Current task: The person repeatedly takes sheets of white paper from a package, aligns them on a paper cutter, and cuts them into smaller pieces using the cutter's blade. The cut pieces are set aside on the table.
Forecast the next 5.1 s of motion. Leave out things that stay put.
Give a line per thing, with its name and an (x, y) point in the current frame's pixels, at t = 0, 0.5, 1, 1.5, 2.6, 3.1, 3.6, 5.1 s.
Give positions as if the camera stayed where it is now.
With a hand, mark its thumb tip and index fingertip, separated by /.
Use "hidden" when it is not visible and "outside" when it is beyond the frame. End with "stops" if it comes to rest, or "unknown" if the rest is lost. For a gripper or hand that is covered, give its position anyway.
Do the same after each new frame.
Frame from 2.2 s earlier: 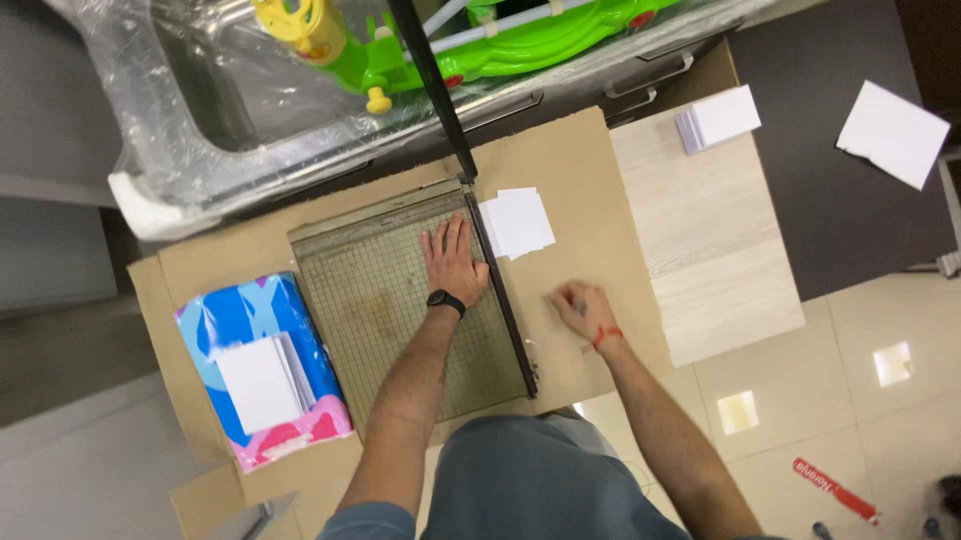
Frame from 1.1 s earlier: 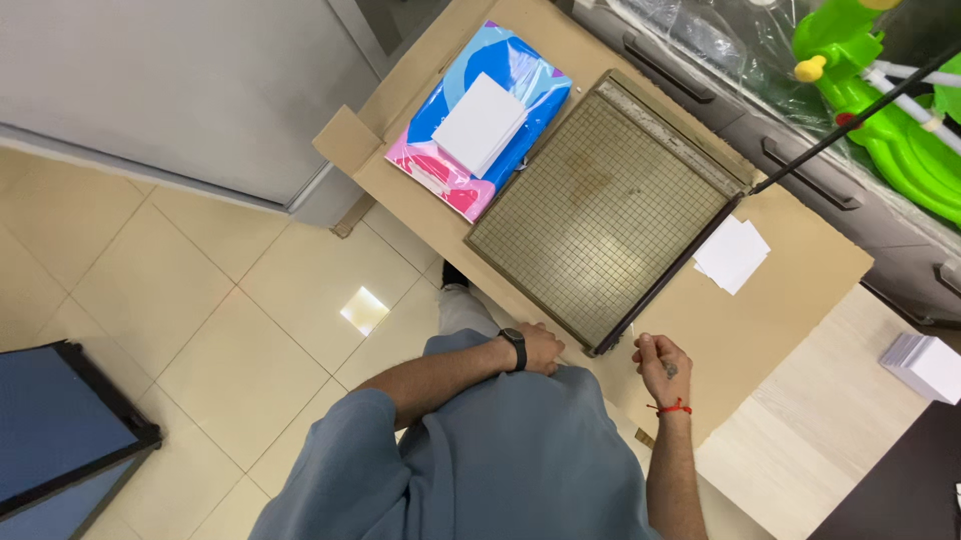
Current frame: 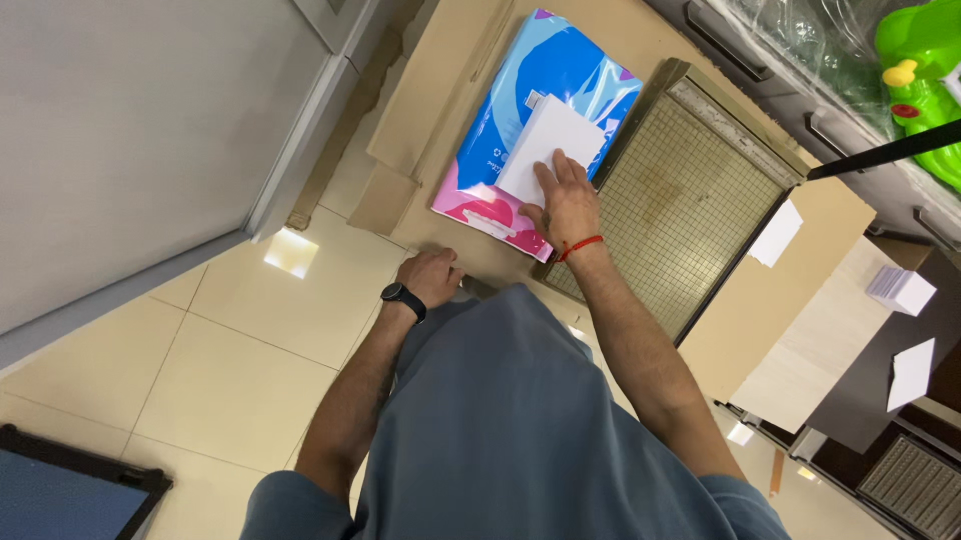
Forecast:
left hand: (460, 270)/(452, 257) (462, 267)/(454, 254) (461, 273)/(454, 260) (461, 278)/(454, 264) (461, 280)/(454, 265) (460, 280)/(453, 267) (460, 282)/(451, 272) (515, 185)/(518, 185)
right hand: (518, 209)/(537, 166) (520, 205)/(538, 170) (520, 187)/(540, 183) (517, 194)/(533, 161) (526, 185)/(536, 145) (518, 192)/(537, 147) (521, 191)/(538, 146) (531, 197)/(540, 155)

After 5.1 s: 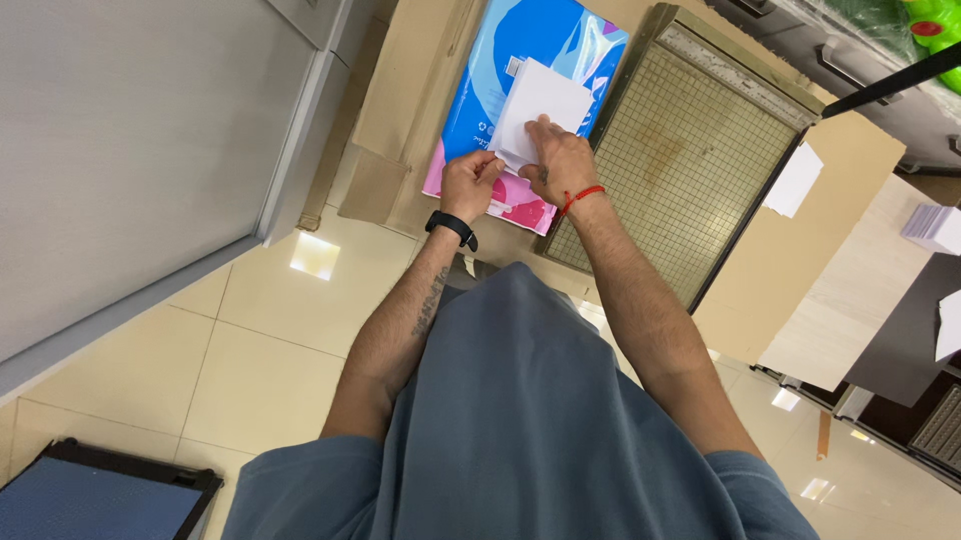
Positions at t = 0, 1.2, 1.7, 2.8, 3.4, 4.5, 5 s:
white paper sheet: (544, 111) (545, 109) (542, 115) (626, 234) (622, 229) (674, 236) (734, 198)
left hand: (502, 161)/(505, 161) (512, 167)/(513, 167) (507, 171)/(508, 167) (602, 215)/(614, 213) (606, 222)/(606, 216) (670, 237)/(645, 231) (718, 206)/(724, 180)
right hand: (520, 172)/(525, 126) (519, 171)/(524, 126) (528, 167)/(522, 127) (650, 250)/(660, 240) (639, 243)/(643, 237) (698, 253)/(689, 254) (737, 213)/(731, 217)

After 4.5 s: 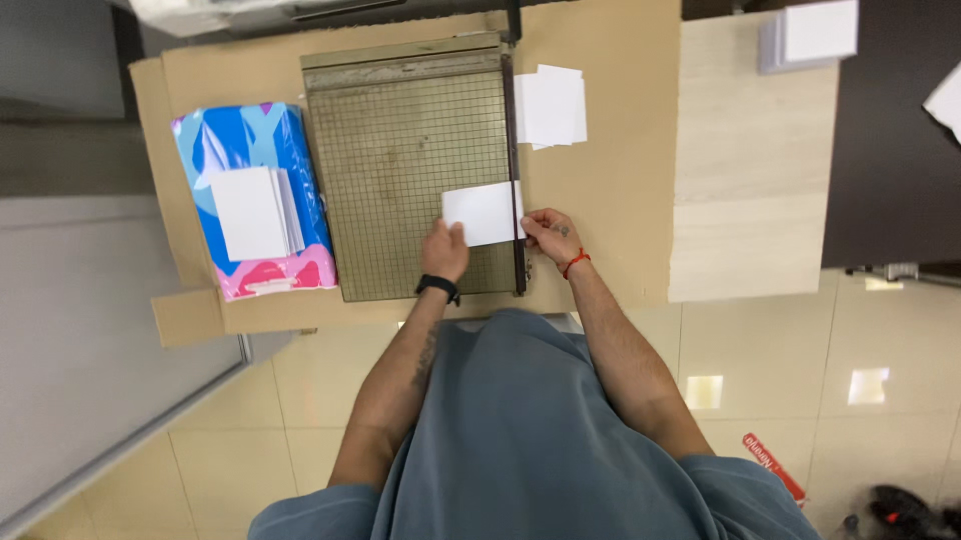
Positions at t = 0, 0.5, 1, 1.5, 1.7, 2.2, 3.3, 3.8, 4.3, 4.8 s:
white paper sheet: (483, 213) (509, 147) (518, 104) (528, 102) (529, 100) (531, 101) (522, 97) (523, 91) (523, 89) (533, 99)
black paper cutter blade arm: (514, 18) (514, 18) (514, 18) (514, 18) (514, 18) (514, 18) (514, 18) (514, 18) outside (531, 178)
left hand: (458, 221)/(450, 224) (476, 170)/(463, 144) (495, 131)/(496, 101) (502, 137)/(503, 99) (502, 137)/(504, 99) (503, 137)/(505, 98) (506, 135)/(511, 99) (510, 119)/(511, 94) (507, 109)/(508, 88) (509, 113)/(509, 77)
right hand: (521, 215)/(524, 218) (534, 156)/(537, 162) (545, 114)/(546, 121) (543, 118)/(555, 117) (543, 117)/(554, 117) (545, 116)/(554, 117) (576, 124)/(579, 125) outside outside (491, 297)/(504, 264)

